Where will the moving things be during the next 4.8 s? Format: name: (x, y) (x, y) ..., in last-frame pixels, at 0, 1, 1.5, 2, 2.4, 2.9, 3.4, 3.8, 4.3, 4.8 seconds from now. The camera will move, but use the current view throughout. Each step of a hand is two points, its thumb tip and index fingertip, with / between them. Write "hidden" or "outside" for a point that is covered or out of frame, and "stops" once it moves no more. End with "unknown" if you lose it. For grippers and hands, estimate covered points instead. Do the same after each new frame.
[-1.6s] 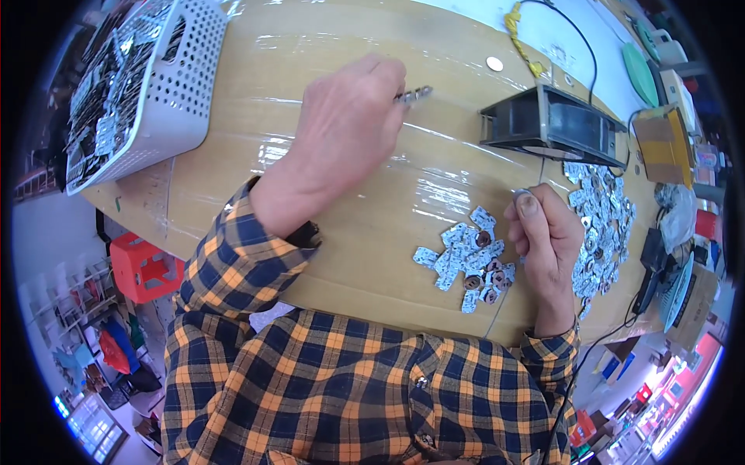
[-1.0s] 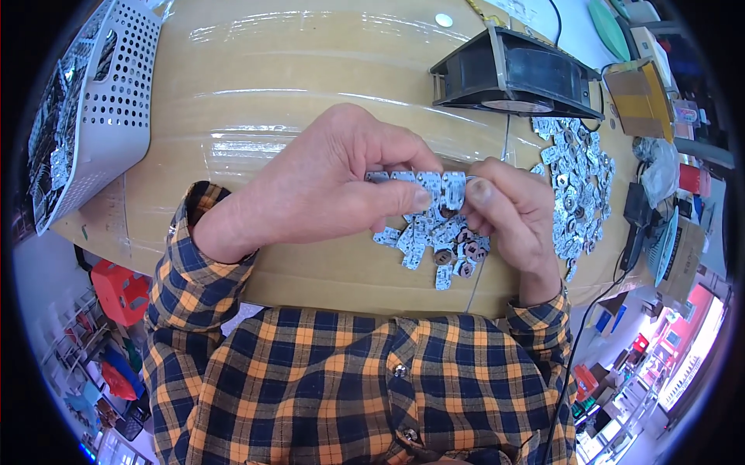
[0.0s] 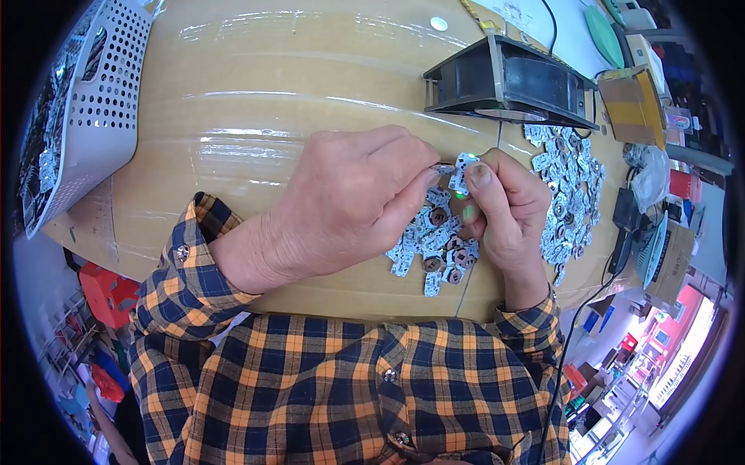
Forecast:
white circuit board strip: (442, 170) (412, 188) (415, 193) (429, 201) (449, 172) (415, 168) (421, 176) (417, 184) (412, 189) (421, 172)
left hand: (420, 174)/(432, 162) (422, 192)/(422, 188) (427, 202)/(423, 203) (445, 196)/(448, 185) (428, 172)/(452, 153) (416, 170)/(436, 149) (416, 174)/(439, 160) (433, 187)/(450, 176) (436, 195)/(443, 188) (446, 184)/(447, 177)
right hand: (474, 166)/(464, 194) (480, 180)/(476, 203) (465, 193)/(463, 213) (489, 166)/(476, 212) (477, 169)/(468, 203) (489, 161)/(477, 197) (479, 163)/(469, 198) (485, 180)/(471, 206) (452, 192)/(455, 211) (493, 155)/(478, 205)

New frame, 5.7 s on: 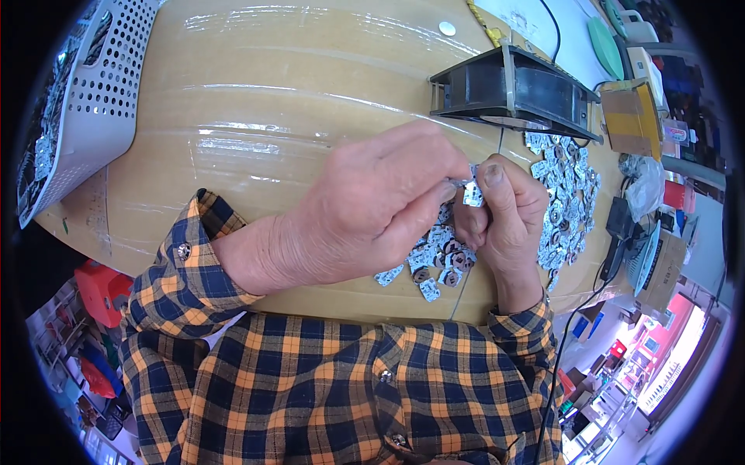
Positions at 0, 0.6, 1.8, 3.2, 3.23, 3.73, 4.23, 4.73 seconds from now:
white circuit board strip: (456, 183) (435, 169) (443, 171) (439, 153) (436, 144) (451, 176) (454, 176) (460, 186)
left hand: (436, 179)/(458, 166) (433, 175)/(455, 164) (443, 178)/(442, 168) (432, 168)/(454, 153) (431, 162)/(451, 144) (447, 185)/(460, 168) (448, 178)/(458, 161) (452, 183)/(457, 174)
right hand: (489, 164)/(478, 205) (475, 191)/(472, 203) (469, 188)/(464, 191) (480, 175)/(469, 199) (476, 177)/(464, 198) (473, 192)/(463, 203) (476, 192)/(464, 202) (486, 187)/(468, 207)

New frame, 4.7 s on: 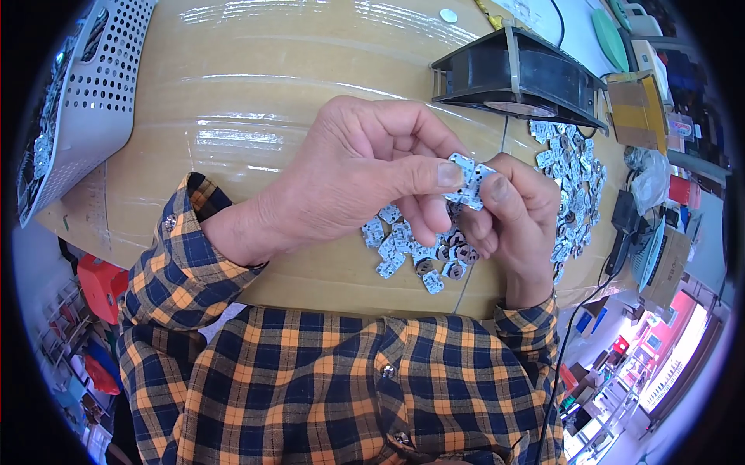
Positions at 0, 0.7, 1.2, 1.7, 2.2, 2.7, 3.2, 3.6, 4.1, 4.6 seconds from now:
white circuit board strip: (463, 174) (453, 162) (453, 169) (442, 128) (448, 156) (452, 152) (449, 139) (447, 138) (447, 146) (444, 145)
small white circuit board: hidden (467, 176) (469, 175) (466, 169) (471, 167) (466, 163) (479, 151) (487, 145) (467, 154) (463, 153)
left hand: (455, 170)/(460, 161) (432, 166)/(452, 150) (434, 168)/(454, 158) (430, 138)/(445, 114) (434, 160)/(454, 143) (439, 159)/(455, 144) (436, 150)/(449, 134) (433, 146)/(443, 130) (442, 156)/(452, 140) (439, 152)/(446, 139)
right hand: (491, 175)/(472, 197) (481, 167)/(473, 199) (484, 159)/(475, 193) (485, 160)/(466, 188) (490, 162)/(473, 187) (485, 152)/(482, 195) (497, 142)/(483, 175) (503, 140)/(486, 169) (489, 148)/(470, 174) (478, 153)/(464, 173)

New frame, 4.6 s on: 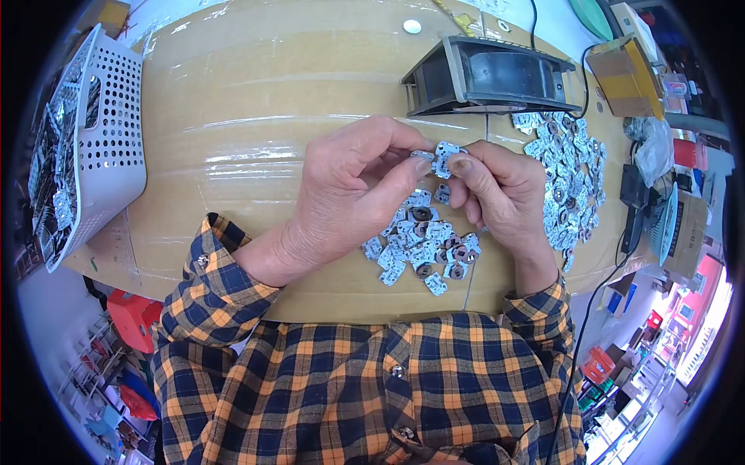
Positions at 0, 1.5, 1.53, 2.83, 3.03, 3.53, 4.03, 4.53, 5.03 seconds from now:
white circuit board strip: (423, 156) (425, 151) (425, 150) (442, 165) (441, 165) (450, 175) (453, 189) (454, 165) (472, 191)
left hand: (420, 163)/(424, 150) (419, 169)/(430, 152) (419, 167)/(430, 150) (434, 173)/(441, 152) (434, 171)/(440, 150) (440, 180)/(445, 160) (441, 180)/(451, 174) (440, 187)/(438, 168) (453, 207)/(442, 192)
right hand: (458, 158)/(450, 178) (470, 142)/(463, 181) (468, 143)/(462, 182) (461, 171)/(455, 195) (465, 169)/(456, 194) (468, 171)/(458, 194) (470, 167)/(461, 212) (470, 148)/(469, 185) (484, 152)/(493, 190)

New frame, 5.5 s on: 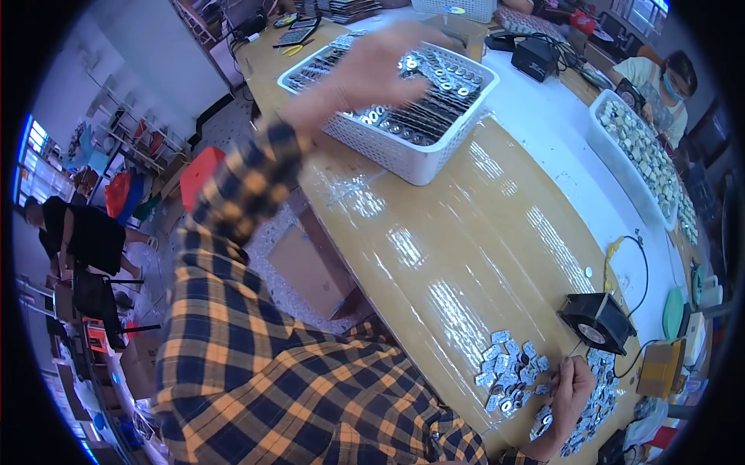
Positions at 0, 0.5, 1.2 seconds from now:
left hand: (431, 83)/(446, 45) (397, 53)/(387, 29) (328, 96)/(380, 44)

